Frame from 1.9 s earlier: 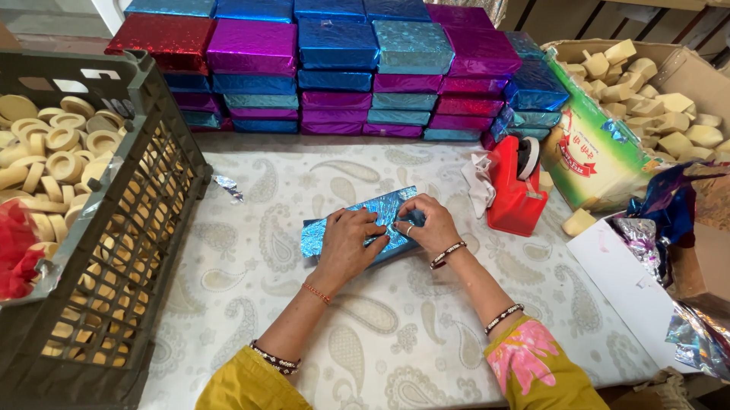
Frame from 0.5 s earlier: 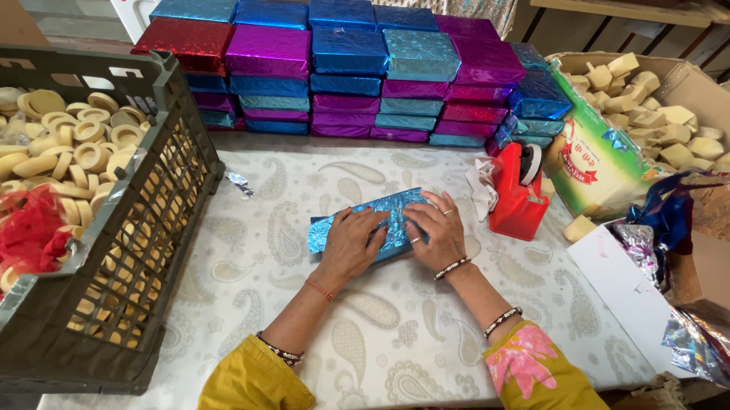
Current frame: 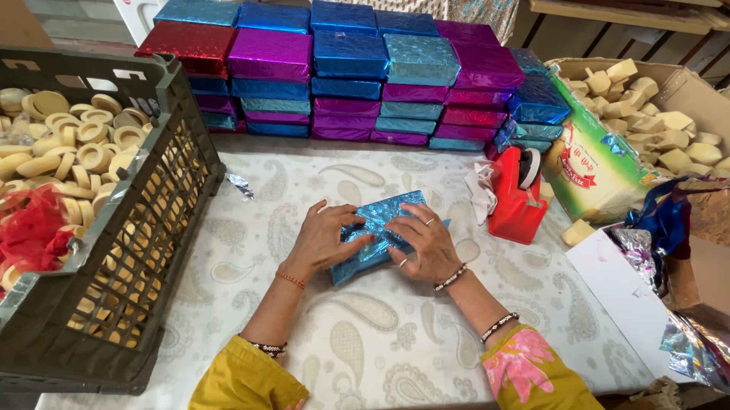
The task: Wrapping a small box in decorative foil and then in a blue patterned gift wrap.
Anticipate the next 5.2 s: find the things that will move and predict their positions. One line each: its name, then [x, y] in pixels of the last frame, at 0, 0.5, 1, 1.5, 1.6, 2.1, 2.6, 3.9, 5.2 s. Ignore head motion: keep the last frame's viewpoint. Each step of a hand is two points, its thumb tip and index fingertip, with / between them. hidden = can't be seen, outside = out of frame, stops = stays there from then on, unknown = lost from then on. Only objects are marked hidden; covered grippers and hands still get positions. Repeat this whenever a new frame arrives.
left hand: [367, 237]/[360, 223] [366, 246]/[361, 232] [368, 240]/[359, 206] [373, 243]/[368, 226] [371, 247]/[367, 234] [368, 245]/[363, 227] [368, 245]/[364, 235] [368, 245]/[365, 238] [361, 247]/[362, 232]
right hand: [390, 250]/[389, 228] [379, 256]/[380, 227] [383, 255]/[382, 227] [384, 257]/[383, 226] [385, 256]/[384, 225] [385, 256]/[381, 224] [381, 256]/[375, 230] [426, 225]/[407, 218] [394, 243]/[378, 232]

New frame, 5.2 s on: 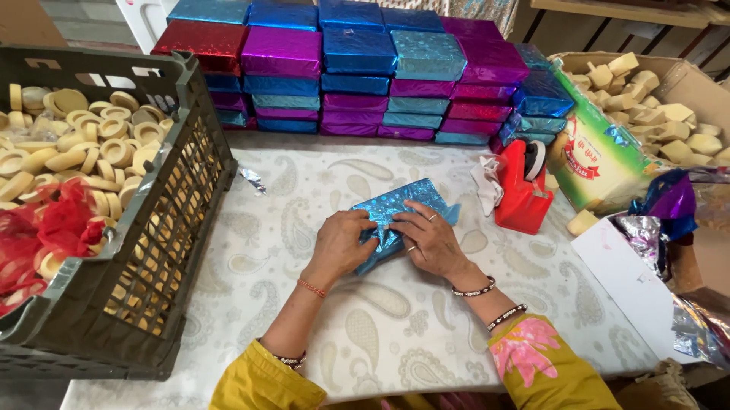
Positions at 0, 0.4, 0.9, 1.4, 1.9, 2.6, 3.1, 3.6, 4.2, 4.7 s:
right hand: [407, 237]/[392, 226] [408, 238]/[395, 225] [403, 238]/[393, 225] [467, 197]/[465, 190] [551, 185]/[554, 186] [541, 183]/[540, 187] [548, 185]/[549, 184] [541, 201]/[550, 198] [542, 202]/[552, 204] [541, 204]/[552, 206]

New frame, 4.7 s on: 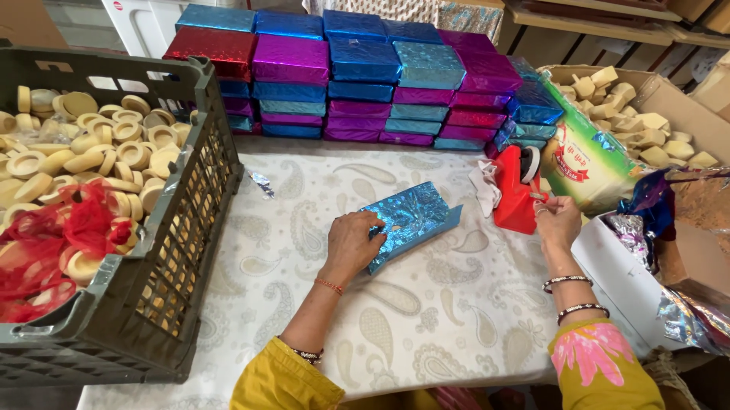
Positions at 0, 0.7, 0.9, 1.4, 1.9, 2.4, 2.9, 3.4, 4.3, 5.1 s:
strip of clear tape: [536, 195] [442, 221] [394, 224] [383, 219] [384, 223] [389, 220] [391, 222] [385, 225] stops
right hand: [536, 201]/[546, 203] [438, 219]/[448, 212] [395, 224]/[405, 216] [386, 225]/[389, 221] [388, 231]/[391, 224] [391, 228]/[394, 219] [398, 225]/[399, 216] [391, 230]/[395, 220] [389, 232]/[392, 228] [392, 228]/[394, 231]

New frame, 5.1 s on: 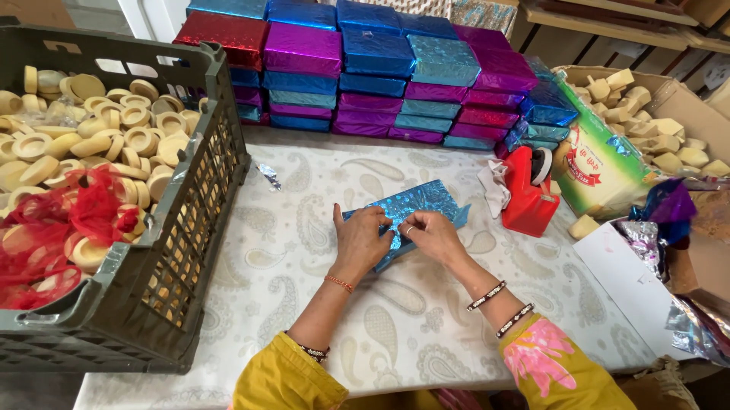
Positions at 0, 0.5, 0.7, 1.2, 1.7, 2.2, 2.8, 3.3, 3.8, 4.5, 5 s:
blue patterned foil wrapping sheet: [399, 223] [399, 222] [399, 222] [401, 223] [409, 221] [413, 219] [405, 220] [403, 222] [405, 221] [402, 253] [403, 244]
left hand: [391, 234]/[390, 225] [390, 234]/[394, 214] [389, 235]/[393, 224] [388, 234]/[393, 229] [410, 232]/[395, 195] [408, 256]/[396, 197] [409, 246]/[399, 205] [414, 251]/[399, 205] [412, 253]/[400, 207] [389, 218]/[375, 218] [400, 225]/[381, 209]
right hand: [403, 227]/[404, 229] [399, 228]/[410, 234] [400, 228]/[411, 235] [403, 235]/[424, 242] [473, 198]/[474, 211] [479, 200]/[476, 207] [444, 227]/[446, 210] [451, 221]/[451, 209] [445, 227]/[445, 213] [446, 219]/[453, 230] [436, 231]/[437, 233]

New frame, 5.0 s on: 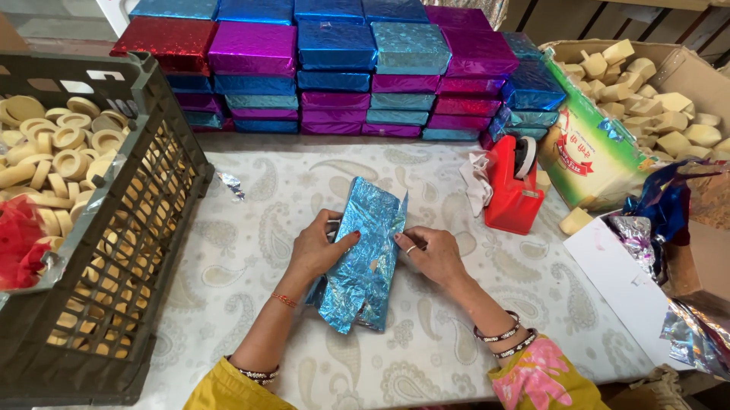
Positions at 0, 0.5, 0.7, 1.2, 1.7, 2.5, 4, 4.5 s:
blue patterned foil wrapping sheet: [364, 256] [382, 229] [385, 235] [384, 236] [380, 239] [382, 242] [372, 260] [373, 260]
small white and pink box: hidden [396, 208] [397, 224] [386, 217] [383, 217] hidden hidden hidden
left hand: [357, 236]/[340, 219] [367, 243]/[341, 179] [365, 245]/[347, 186] [372, 251]/[351, 189] [378, 249]/[352, 193] [364, 228]/[355, 209] [370, 260]/[375, 241] [374, 264]/[376, 242]
right hand: [398, 240]/[402, 242] [411, 237]/[424, 212] [415, 236]/[431, 206] [415, 244]/[428, 214] [411, 247]/[426, 214] [422, 219]/[422, 201] [412, 239]/[408, 234] [409, 243]/[408, 237]

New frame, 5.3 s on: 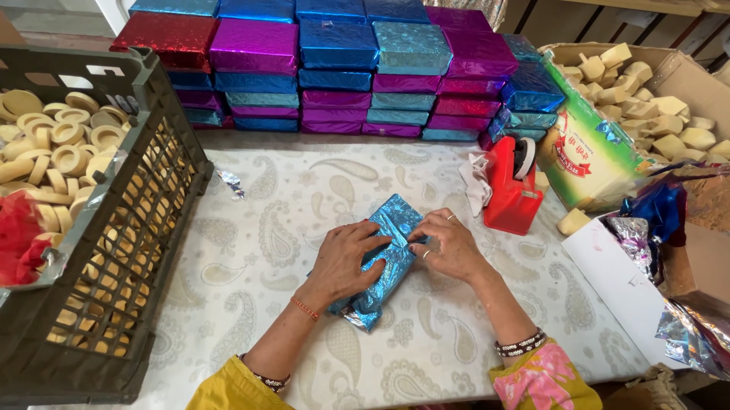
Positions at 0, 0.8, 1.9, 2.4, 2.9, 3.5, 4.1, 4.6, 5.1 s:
blue patterned foil wrapping sheet: [374, 261] [375, 260] [374, 260] [374, 257] [382, 265] [382, 270] [379, 270] [373, 276] [370, 272]
small white and pink box: hidden hidden hidden [389, 271] [389, 271] [389, 271] [380, 268] [374, 268] [370, 266]
left hand: [380, 264]/[387, 241] [383, 266]/[390, 236] [367, 268]/[378, 250] [369, 266]/[379, 250] [363, 238]/[361, 235] [365, 240]/[362, 238] [354, 231]/[351, 195] [303, 203]/[305, 193] [424, 380]/[417, 337]
right hand: [414, 251]/[412, 241] [419, 249]/[421, 243] [385, 277]/[388, 270] [405, 278]/[410, 273] [418, 247]/[419, 243] [406, 253]/[409, 245] [393, 287]/[390, 245] [394, 304]/[382, 246] [390, 300]/[375, 246]

